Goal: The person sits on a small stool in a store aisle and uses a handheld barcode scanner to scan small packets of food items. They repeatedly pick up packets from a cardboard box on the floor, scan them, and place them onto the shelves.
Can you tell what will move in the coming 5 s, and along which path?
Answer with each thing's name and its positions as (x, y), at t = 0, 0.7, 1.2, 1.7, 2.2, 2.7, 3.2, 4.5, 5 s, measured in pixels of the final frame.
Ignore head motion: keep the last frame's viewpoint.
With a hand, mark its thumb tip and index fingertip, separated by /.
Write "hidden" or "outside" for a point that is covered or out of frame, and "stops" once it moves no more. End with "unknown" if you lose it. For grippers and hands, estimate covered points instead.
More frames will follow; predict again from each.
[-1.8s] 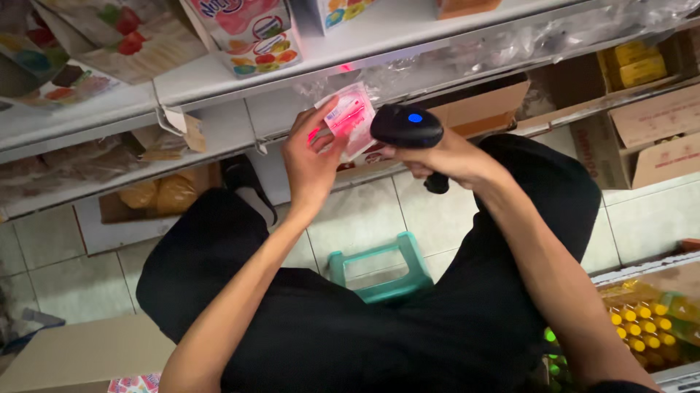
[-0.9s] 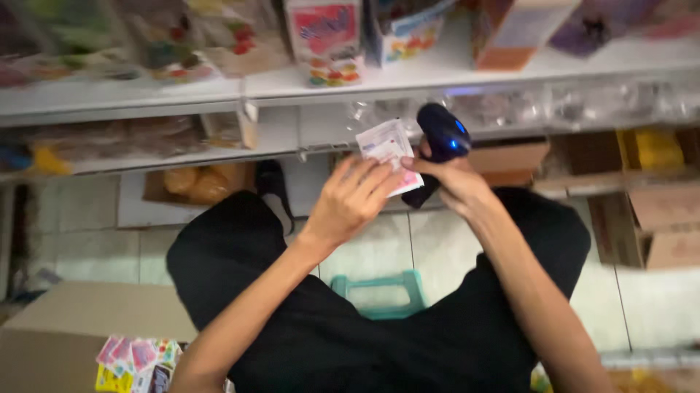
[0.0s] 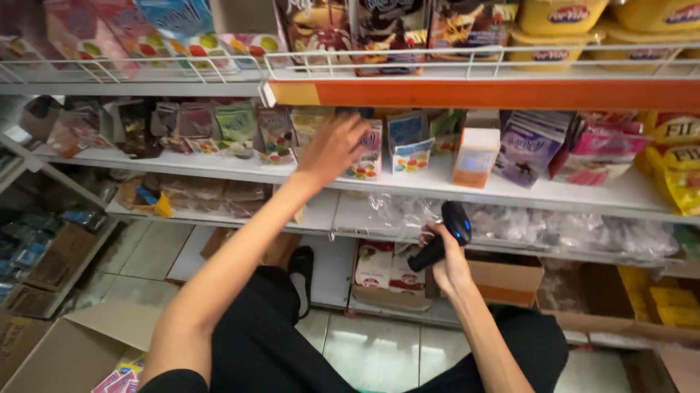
black handheld barcode scanner: (451, 229) (384, 253) outside outside (267, 362) (435, 230) (480, 202) (438, 226) (439, 221)
pink and white food packets: hidden hidden (203, 370) (218, 372) (65, 372) (375, 227) (405, 220) (413, 248) (448, 259)
left hand: (366, 147)/(368, 125) (261, 342)/(256, 310) (181, 366)/(171, 360) (222, 381)/(209, 369) (88, 369)/(62, 368) (355, 228)/(356, 209) (394, 221)/(397, 208) (380, 217)/(385, 202) (379, 216)/(383, 207)
right hand: (435, 226)/(431, 225) (363, 270)/(362, 272) outside outside outside (391, 244)/(408, 240) (440, 209)/(458, 210) (433, 246)/(439, 235) (436, 248)/(442, 232)

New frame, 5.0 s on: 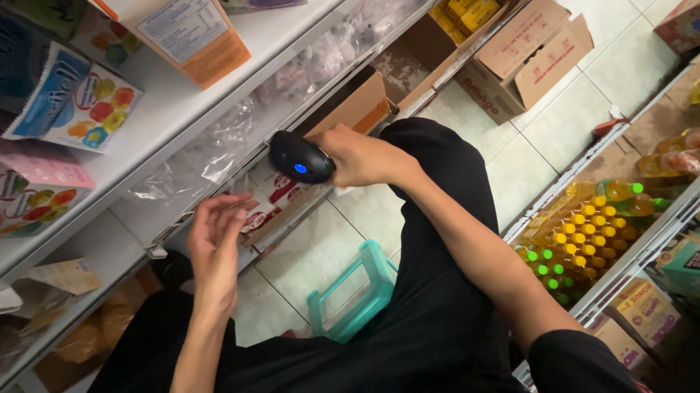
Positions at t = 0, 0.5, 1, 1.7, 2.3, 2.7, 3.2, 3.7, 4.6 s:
black handheld barcode scanner: (301, 159) (300, 167) (291, 172) (279, 193) (280, 175) (277, 185) (269, 190) (270, 186) (302, 160)
pink and white food packets: (341, 189) (322, 207) (300, 228) (297, 223) (283, 226) (277, 223) (281, 237) (280, 239) (287, 228)
left hand: (242, 214)/(238, 200) (242, 217)/(237, 205) (243, 220)/(240, 211) (294, 245)/(278, 217) (269, 219)/(272, 220) (264, 235)/(268, 235) (262, 246)/(262, 241) (265, 250)/(258, 253) (263, 235)/(261, 238)
right hand: (323, 186)/(313, 166) (321, 197)/(307, 178) (309, 201)/(295, 183) (296, 225)/(285, 208) (289, 215)/(290, 188) (285, 223)/(279, 200) (281, 231)/(280, 208) (279, 229)/(274, 204) (288, 207)/(290, 185)

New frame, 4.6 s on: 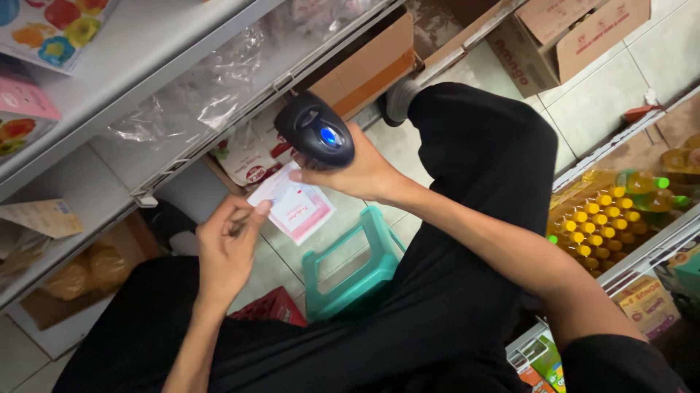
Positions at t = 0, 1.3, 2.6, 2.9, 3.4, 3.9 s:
black handheld barcode scanner: (315, 131) (316, 194) (330, 134) (327, 144) (338, 142) (326, 133)
pink and white food packets: (292, 203) (268, 182) (322, 199) (330, 207) (335, 203) (321, 185)
left hand: (264, 206)/(261, 209) (265, 195)/(246, 168) (294, 210)/(284, 185) (310, 224)/(291, 199) (313, 228)/(285, 211) (290, 198)/(272, 178)
right hand: (295, 180)/(298, 156) (300, 221)/(318, 224) (324, 183)/(323, 168) (322, 192)/(321, 178) (339, 195)/(343, 177) (336, 177)/(333, 148)

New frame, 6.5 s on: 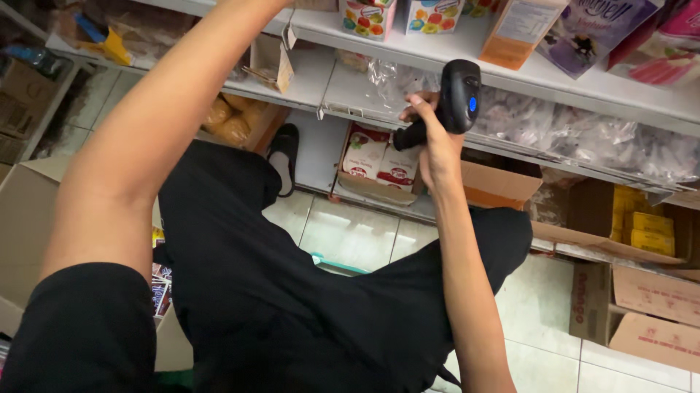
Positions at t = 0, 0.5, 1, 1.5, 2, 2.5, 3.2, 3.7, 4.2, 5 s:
black handheld barcode scanner: (454, 103) (442, 100) (444, 97) (438, 107) (428, 121) (191, 262) (216, 273) (165, 275) (156, 279) (165, 258)
bunch of pink fruit-print jelly packets: hidden hidden hidden outside outside outside (83, 249) (98, 229) (85, 246) (138, 236)
right hand: (415, 103)/(428, 106) (404, 104)/(416, 106) (407, 101)/(421, 103) (405, 109)/(415, 109) (398, 126)/(407, 124) (183, 293)/(184, 291) (203, 297)/(201, 289) (155, 307)/(158, 301) (144, 313)/(147, 306) (157, 289)/(160, 284)

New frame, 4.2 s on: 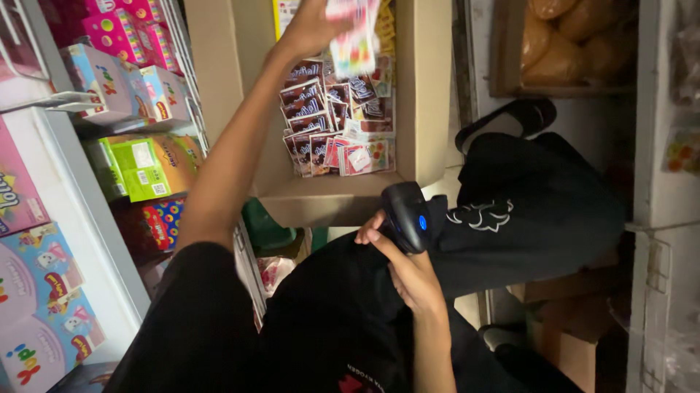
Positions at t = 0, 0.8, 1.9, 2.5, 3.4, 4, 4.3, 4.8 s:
black handheld barcode scanner: (406, 218) (441, 221) outside outside outside outside outside outside
bunch of pink fruit-print jelly packets: (353, 35) (395, 85) outside outside outside outside outside outside
left hand: (357, 31)/outside (381, 93)/(388, 59) outside outside outside outside outside outside
right hand: (368, 235)/(372, 226) (401, 235)/(404, 227) outside outside outside outside outside outside

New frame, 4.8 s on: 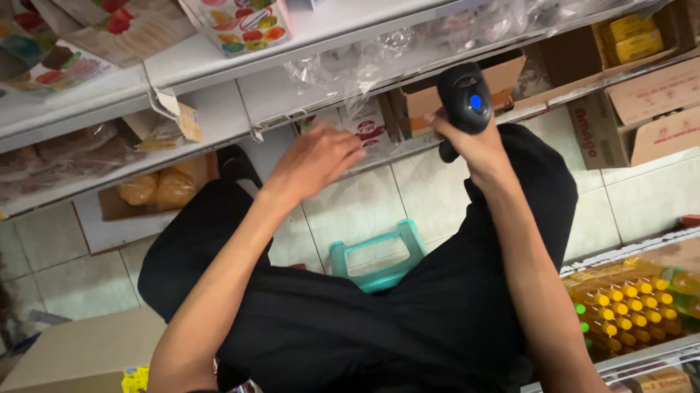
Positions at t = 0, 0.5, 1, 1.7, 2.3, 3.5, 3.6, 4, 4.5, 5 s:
black handheld barcode scanner: (464, 102) (434, 106) (420, 108) stops
left hand: (363, 157)/(354, 153) (364, 147)/(370, 134) (358, 145)/(363, 112) (350, 145)/(354, 113) (354, 152)/(355, 117) (359, 152)/(361, 124) (358, 152)/(360, 124) (356, 147)/(351, 117) stops
right hand: (428, 120)/(438, 118) (406, 125)/(415, 108) (391, 147)/(406, 131) stops

